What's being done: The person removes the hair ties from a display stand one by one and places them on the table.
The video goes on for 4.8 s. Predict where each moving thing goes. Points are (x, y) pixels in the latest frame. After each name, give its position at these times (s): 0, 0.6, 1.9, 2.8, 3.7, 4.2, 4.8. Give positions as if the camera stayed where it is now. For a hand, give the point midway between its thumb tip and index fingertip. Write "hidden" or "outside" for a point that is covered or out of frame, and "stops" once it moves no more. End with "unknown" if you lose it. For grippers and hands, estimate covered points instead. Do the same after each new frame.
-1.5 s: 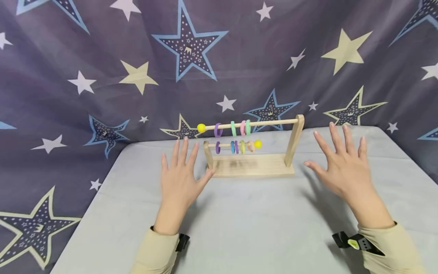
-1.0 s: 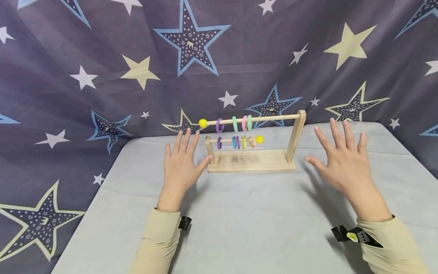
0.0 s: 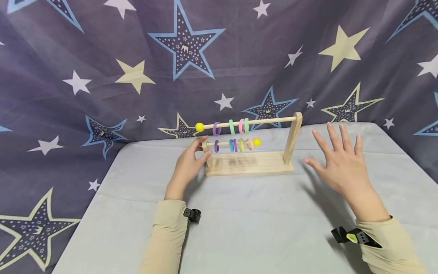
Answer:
right hand: (303, 144) (304, 140) (265, 154) (251, 151) (243, 150) (244, 150) (249, 148)

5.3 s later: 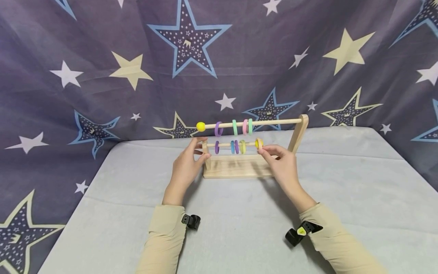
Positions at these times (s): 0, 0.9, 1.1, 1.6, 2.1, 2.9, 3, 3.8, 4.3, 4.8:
peach hair tie: (259, 144) (263, 156) (260, 159) (250, 165) (234, 170) (219, 182) (218, 183) (214, 189) stops
right hand: (255, 149) (258, 160) (256, 165) (247, 171) (232, 177) (218, 185) (217, 186) (218, 185) (228, 173) (242, 159)

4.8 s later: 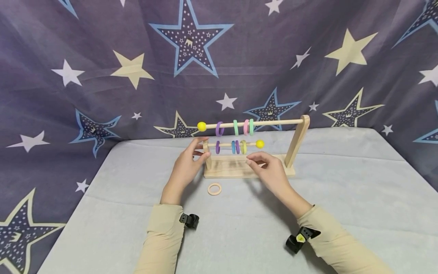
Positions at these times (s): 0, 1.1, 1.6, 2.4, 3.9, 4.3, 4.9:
yellow-green hair tie: (244, 147) (244, 147) (245, 147) (254, 146) (267, 150) (265, 155) (248, 167)
right hand: (243, 159) (238, 154) (240, 153) (248, 151) (264, 154) (263, 160) (248, 172)

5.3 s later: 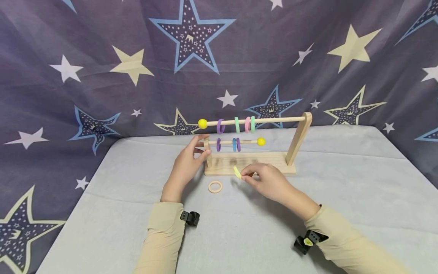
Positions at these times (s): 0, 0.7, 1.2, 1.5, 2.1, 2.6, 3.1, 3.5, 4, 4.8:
yellow-green hair tie: (237, 172) (233, 184) (232, 184) stops
right hand: (237, 177) (234, 187) (231, 188) (231, 188) (232, 176) (234, 163) (238, 153) (237, 151) (234, 152) (242, 150)

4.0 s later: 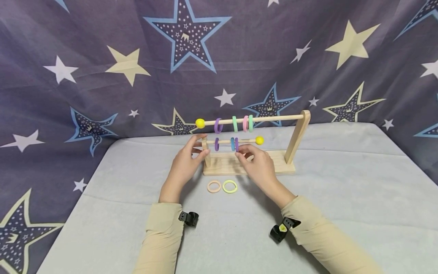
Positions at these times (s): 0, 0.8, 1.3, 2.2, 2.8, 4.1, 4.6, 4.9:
purple hair tie: (237, 145) (244, 143) (252, 142) (260, 141) (266, 145) (253, 172) (250, 179) (247, 183)
right hand: (233, 152) (240, 149) (246, 149) (255, 147) (262, 151) (253, 176) (251, 182) (249, 185)

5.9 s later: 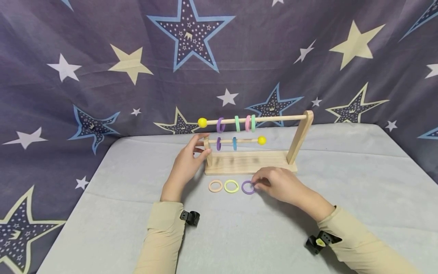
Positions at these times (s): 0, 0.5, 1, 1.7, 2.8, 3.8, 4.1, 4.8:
blue hair tie: (235, 143) (235, 143) (235, 143) (235, 143) (234, 144) (246, 144) (249, 143) (257, 142)
right hand: (249, 184) (239, 169) (236, 156) (231, 151) (230, 151) (242, 151) (246, 150) (252, 149)

